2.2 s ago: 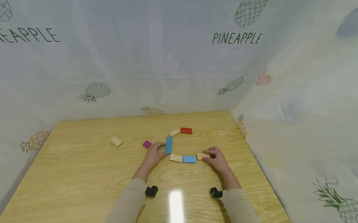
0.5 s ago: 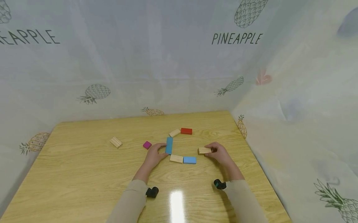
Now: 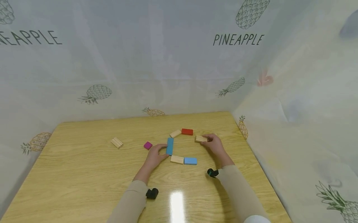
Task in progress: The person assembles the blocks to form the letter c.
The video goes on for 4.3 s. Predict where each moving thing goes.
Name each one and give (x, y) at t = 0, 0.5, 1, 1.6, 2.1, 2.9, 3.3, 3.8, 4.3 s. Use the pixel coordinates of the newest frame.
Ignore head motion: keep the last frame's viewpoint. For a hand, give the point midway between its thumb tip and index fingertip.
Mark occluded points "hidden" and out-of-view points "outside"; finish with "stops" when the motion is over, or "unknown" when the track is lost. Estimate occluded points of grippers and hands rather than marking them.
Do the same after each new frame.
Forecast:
right hand: (203, 140) (202, 136) (201, 136) (200, 136) (200, 136) (197, 136) (179, 140) (153, 148) (131, 150)

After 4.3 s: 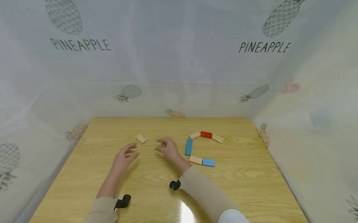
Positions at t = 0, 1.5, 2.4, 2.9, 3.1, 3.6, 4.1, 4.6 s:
striped wooden block: (141, 139) (141, 139) (147, 138) (160, 137) (167, 136) (182, 141) (197, 145) (210, 148)
left hand: (137, 150) (118, 153) (125, 150) (136, 147) (143, 147) (159, 148) (176, 153) (189, 157)
right hand: (155, 146) (138, 145) (146, 142) (161, 141) (168, 140) (184, 145) (198, 149) (212, 152)

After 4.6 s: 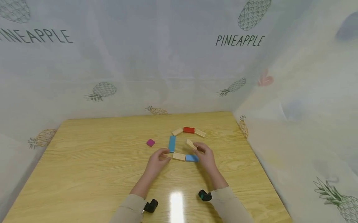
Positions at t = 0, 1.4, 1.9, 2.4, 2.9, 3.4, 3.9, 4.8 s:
striped wooden block: (191, 144) (186, 148) (186, 148) (186, 149) (195, 148) (204, 153) (205, 157) (205, 158)
left hand: (171, 156) (185, 165) (186, 165) (186, 166) (183, 164) (176, 164) (171, 164) (167, 164)
right hand: (194, 148) (189, 149) (188, 150) (188, 151) (198, 152) (206, 156) (208, 160) (208, 160)

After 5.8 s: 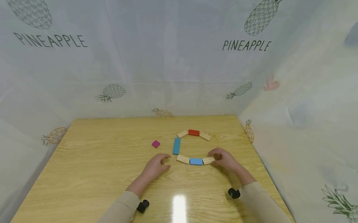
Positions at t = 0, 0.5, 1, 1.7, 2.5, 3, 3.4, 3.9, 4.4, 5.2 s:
small magenta block: (156, 144) (156, 144) (156, 144) (156, 144) (154, 144) (156, 144) (160, 143) (177, 142) (200, 146) (219, 154)
left hand: (171, 164) (161, 158) (147, 156) (133, 157) (130, 161) (131, 160) (134, 159) (147, 156) (162, 156) (173, 156)
right hand: (211, 160) (196, 151) (174, 149) (156, 146) (152, 146) (154, 146) (159, 144) (177, 143) (200, 147) (221, 156)

